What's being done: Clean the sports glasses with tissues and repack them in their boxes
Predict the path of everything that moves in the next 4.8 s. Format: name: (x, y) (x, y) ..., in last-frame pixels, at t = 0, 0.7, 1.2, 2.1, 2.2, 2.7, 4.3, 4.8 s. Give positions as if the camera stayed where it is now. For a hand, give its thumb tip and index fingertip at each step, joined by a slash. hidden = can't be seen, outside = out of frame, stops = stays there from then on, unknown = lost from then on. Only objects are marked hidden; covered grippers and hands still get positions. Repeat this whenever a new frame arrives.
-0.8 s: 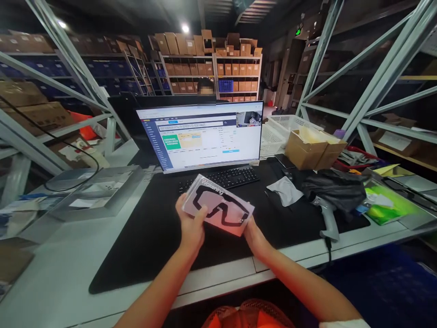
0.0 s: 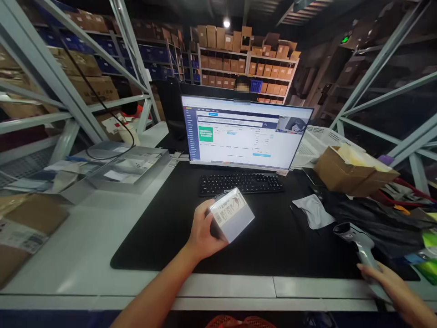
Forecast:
sports glasses box: (231, 215) (231, 221) (221, 214) (217, 214) stops
gray barcode scanner: (362, 251) (306, 270) (295, 248) stops
black plastic mailer bag: (379, 228) (379, 228) (379, 228) (379, 228) (379, 228) (379, 228) (342, 199) (303, 314)
left hand: (228, 229)/(211, 211) (240, 243)/(234, 229) (221, 226)/(195, 196) (207, 225)/(195, 190) (206, 224)/(191, 190) (204, 224)/(187, 193) (213, 213)/(193, 183) (295, 323)/(271, 247)
right hand: (354, 262)/(364, 272) (300, 297)/(287, 268) (291, 239)/(292, 247) (312, 193)/(315, 187) (310, 192)/(313, 186) (314, 194)/(316, 188) (351, 207)/(346, 206) (316, 316)/(309, 324)

